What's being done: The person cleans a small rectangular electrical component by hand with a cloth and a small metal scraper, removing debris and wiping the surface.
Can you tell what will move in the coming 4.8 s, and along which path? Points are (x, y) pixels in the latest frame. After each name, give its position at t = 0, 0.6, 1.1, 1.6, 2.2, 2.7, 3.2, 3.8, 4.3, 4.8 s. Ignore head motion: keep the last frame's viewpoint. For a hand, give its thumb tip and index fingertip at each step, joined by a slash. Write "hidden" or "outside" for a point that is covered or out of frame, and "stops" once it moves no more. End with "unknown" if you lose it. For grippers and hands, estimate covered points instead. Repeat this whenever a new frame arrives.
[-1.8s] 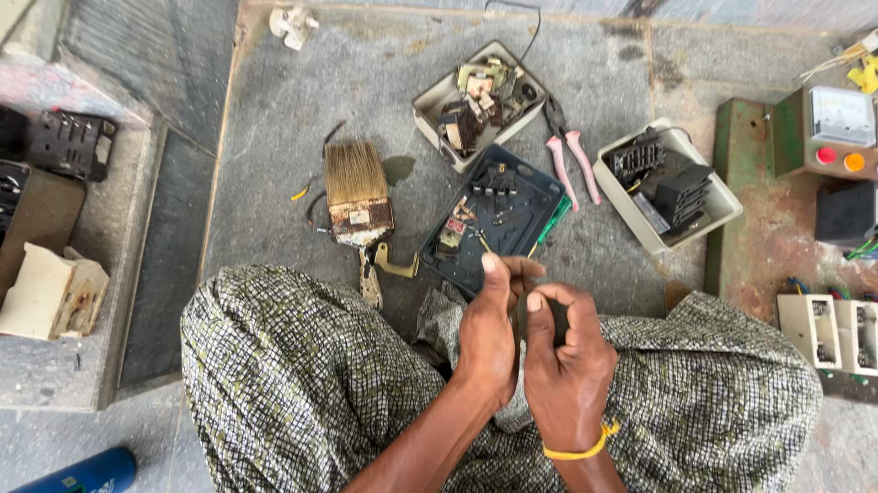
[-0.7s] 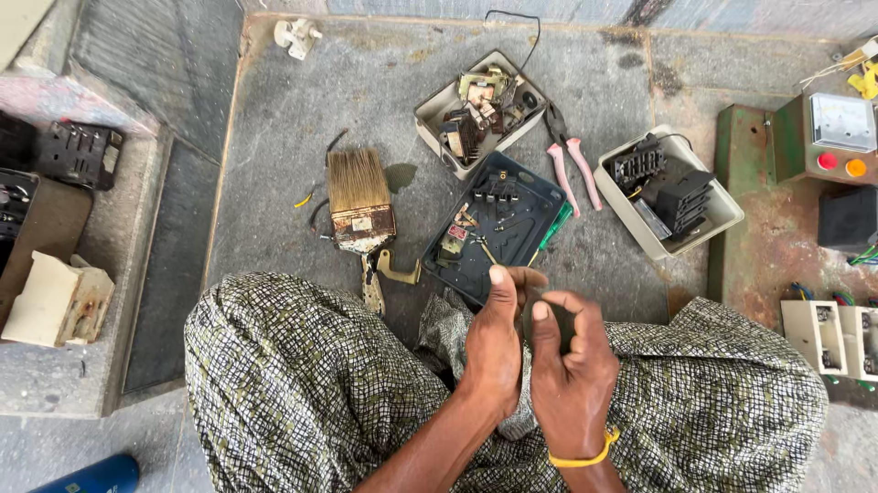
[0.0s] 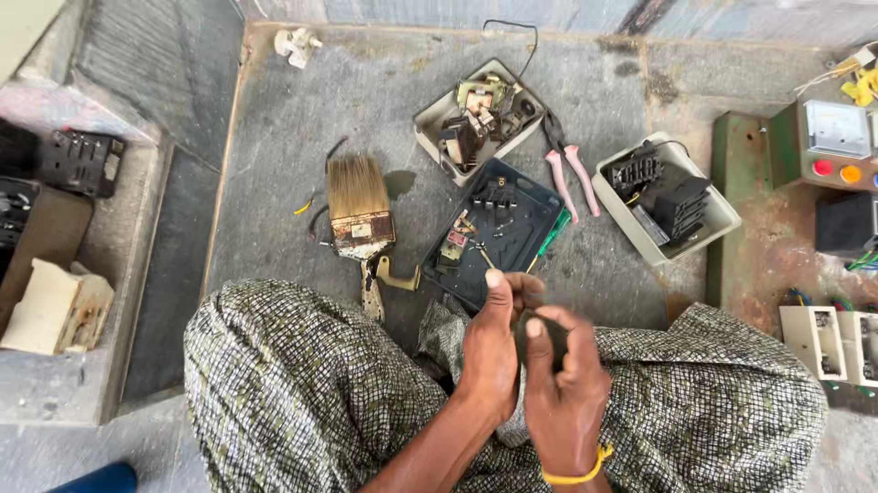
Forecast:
dark round abrasive pad: (540, 337) (538, 338) (537, 344) (532, 345) (582, 338) (557, 323) stops
left hand: (490, 278)/(540, 292) (478, 271)/(535, 287) (478, 271)/(535, 287) (475, 270)/(533, 286) (489, 265)/(535, 291) (481, 267)/(525, 276) stops
right hand: (537, 323)/(545, 311) (531, 328)/(540, 316) (537, 328)/(544, 321) (530, 335)/(537, 319) (577, 341)/(585, 314) (550, 306)/(561, 295) (552, 309)/(561, 288) stops

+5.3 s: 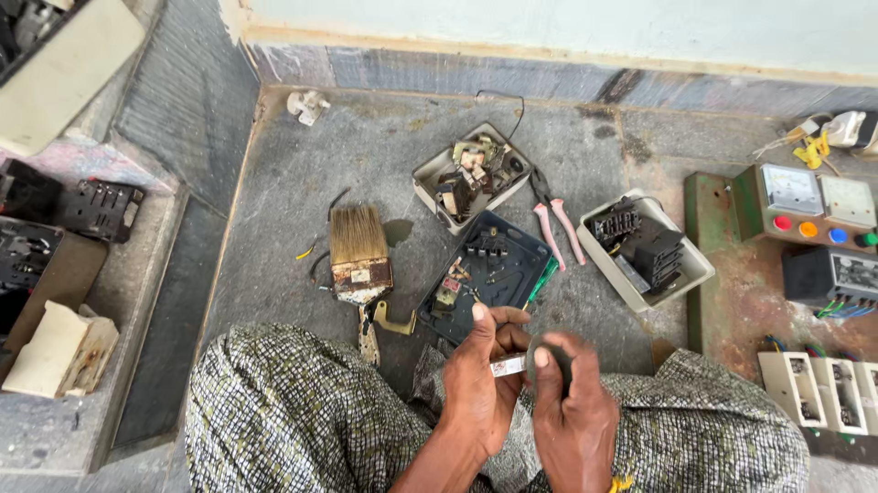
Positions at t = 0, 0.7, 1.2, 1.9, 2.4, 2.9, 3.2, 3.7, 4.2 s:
small rectangular metal component: (512, 366) (510, 361) (507, 362) (509, 358) (512, 355) (507, 351) (518, 363) (520, 363) (531, 366)
dark round abrasive pad: (549, 364) (545, 367) (540, 370) (545, 363) (552, 354) (545, 362) (567, 360) (558, 384) (568, 380)
left hand: (474, 310)/(522, 323) (471, 308)/(518, 317) (467, 307)/(516, 316) (468, 304)/(519, 317) (471, 299)/(523, 313) (467, 290)/(521, 302) (475, 299)/(529, 311) (483, 302)/(535, 315) (493, 301)/(547, 311)
right hand: (543, 355)/(555, 338) (540, 358)/(551, 343) (538, 357)/(547, 344) (544, 352)/(551, 340) (547, 342)/(556, 329) (541, 348)/(551, 330) (564, 344)/(574, 331) (557, 369)/(568, 352) (570, 362)/(581, 346)

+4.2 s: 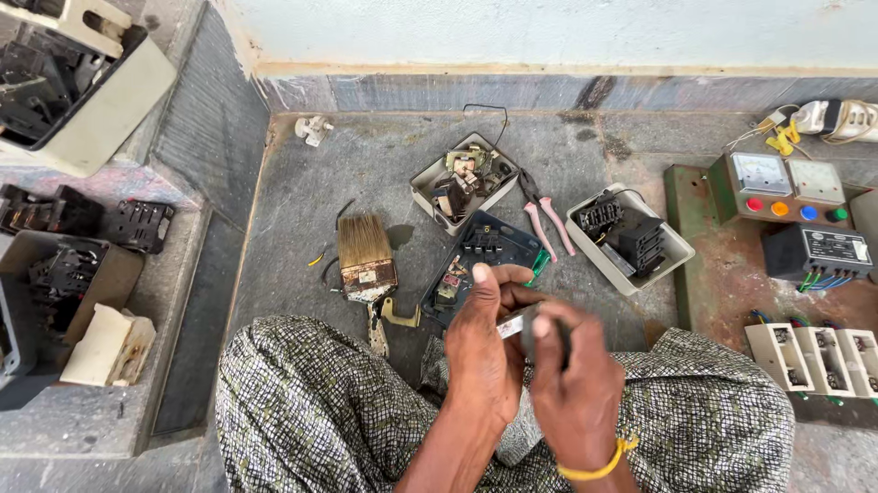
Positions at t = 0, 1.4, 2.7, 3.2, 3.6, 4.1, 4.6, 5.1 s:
small rectangular metal component: (512, 326) (528, 335) (539, 342) (544, 346) (546, 348) stops
dark round abrasive pad: (546, 337) (563, 331) (578, 339) (586, 333) (581, 356) (573, 358) (592, 335) (581, 350)
left hand: (474, 271)/(523, 279) (490, 281)/(537, 286) (498, 285)/(547, 295) (504, 292)/(552, 299) (506, 296)/(553, 300) (509, 299)/(556, 306) (514, 301)/(557, 307) (518, 302)/(557, 312)
right hand: (546, 320)/(556, 307) (564, 315)/(575, 313) (578, 322)/(585, 316) (587, 319)/(592, 318) (579, 333)/(589, 333) (574, 339)/(582, 335) (597, 317)/(602, 317) (580, 333)/(588, 333)

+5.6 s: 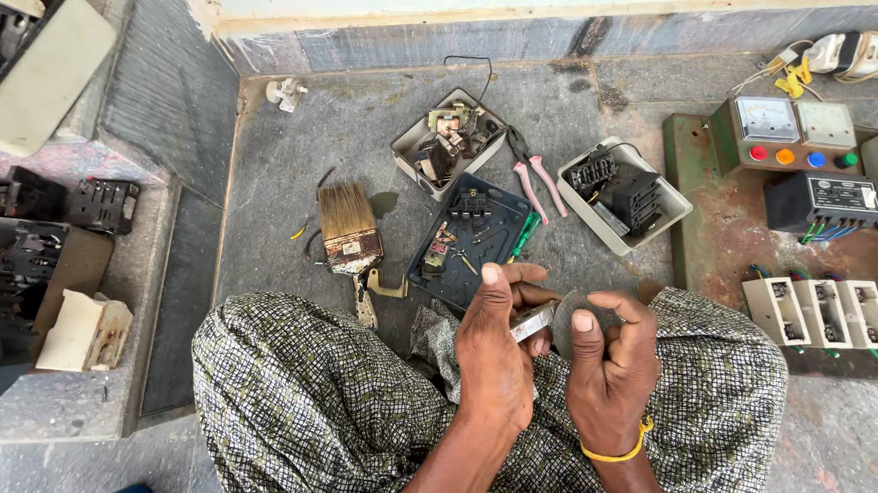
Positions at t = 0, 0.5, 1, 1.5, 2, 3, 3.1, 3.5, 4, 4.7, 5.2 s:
small rectangular metal component: (532, 322) (533, 327) (533, 328) (534, 331) (533, 332) (512, 317) (514, 320) (510, 329) (514, 330) (513, 328) (501, 331)
dark round abrasive pad: (582, 323) (578, 314) (578, 327) (577, 312) (577, 315) (575, 353) (574, 343) (554, 335) (554, 322) (557, 338) (534, 333)
left hand: (480, 269)/(539, 275) (489, 273)/(541, 286) (489, 274)/(540, 288) (491, 277)/(544, 291) (489, 277)/(543, 291) (453, 265)/(516, 276) (453, 266)/(519, 280) (457, 269)/(522, 282) (468, 272)/(529, 287) (453, 271)/(524, 287) (453, 270)/(522, 284)
right hand: (581, 315)/(598, 302) (567, 300)/(578, 286) (565, 309)/(573, 296) (567, 302)/(575, 289) (566, 298)/(574, 288) (564, 331)/(571, 319) (565, 329)/(573, 314) (543, 319)/(544, 305) (540, 305)/(541, 293) (547, 322)/(552, 307) (520, 317)/(526, 304)

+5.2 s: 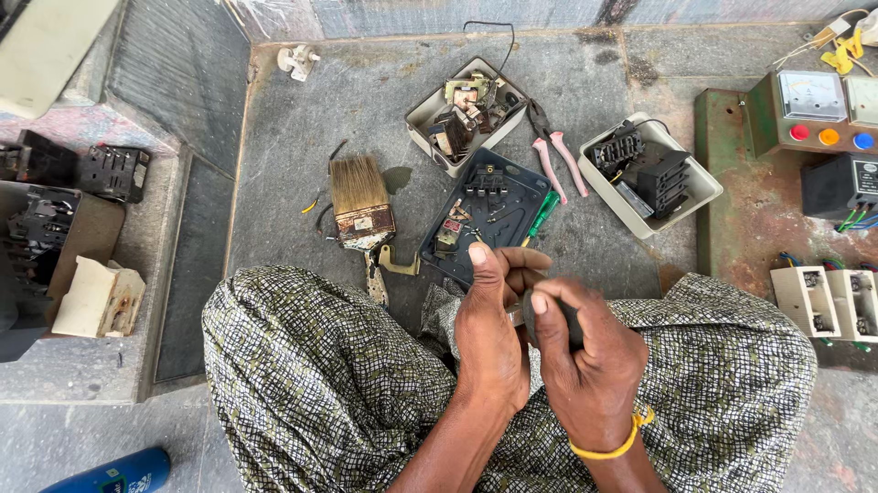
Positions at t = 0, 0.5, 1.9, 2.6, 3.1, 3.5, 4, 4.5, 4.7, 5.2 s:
small rectangular metal component: (517, 315) (528, 321) (514, 314) hidden hidden hidden (539, 302) (539, 301) (537, 305) (539, 310)
dark round abrasive pad: (553, 318) (565, 316) (543, 331) (549, 329) (550, 324) (548, 323) (543, 335) (543, 331) (546, 337) (550, 330)
left hand: (470, 250)/(541, 267) (491, 259)/(551, 276) (470, 257)/(539, 269) (482, 258)/(546, 270) (482, 259)/(546, 272) (489, 262)/(549, 275) (479, 259)/(544, 273) (480, 260)/(542, 272) (487, 259)/(547, 270) (494, 259)/(554, 273)
right hand: (538, 301)/(545, 288) (554, 298)/(557, 288) (536, 305)/(541, 292) (544, 307)/(551, 293) (548, 303)/(554, 293) (541, 305)/(551, 294) (539, 317)/(550, 303) (535, 317)/(549, 306) (544, 317)/(556, 308) (544, 316)/(559, 309)

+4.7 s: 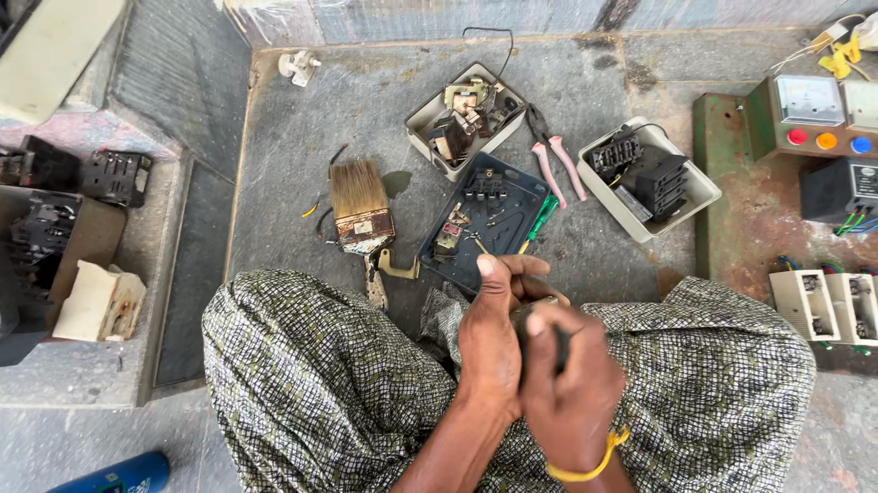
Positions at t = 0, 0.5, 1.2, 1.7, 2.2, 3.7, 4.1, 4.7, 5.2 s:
small rectangular metal component: (532, 307) (534, 312) (537, 319) (533, 322) hidden (496, 283) (516, 271) (518, 272) (507, 268)
dark round abrasive pad: (540, 338) (545, 332) (581, 301) (572, 317) (545, 332) (551, 304) (517, 299) (537, 285) (575, 275)
left hand: (482, 261)/(542, 272) (489, 262)/(549, 275) (493, 266)/(551, 282) (488, 266)/(548, 278) (492, 268)/(550, 282) (478, 244)/(509, 245) (500, 257)/(517, 243) (518, 284)/(518, 257) (514, 280)/(520, 259)
right hand: (538, 319)/(551, 310) (539, 318)/(554, 311) (575, 286)/(583, 283) (563, 298)/(576, 295) (537, 322)/(553, 309) (546, 283)/(535, 282) (519, 282)/(509, 290) (527, 282)/(519, 264) (580, 265)/(570, 249)

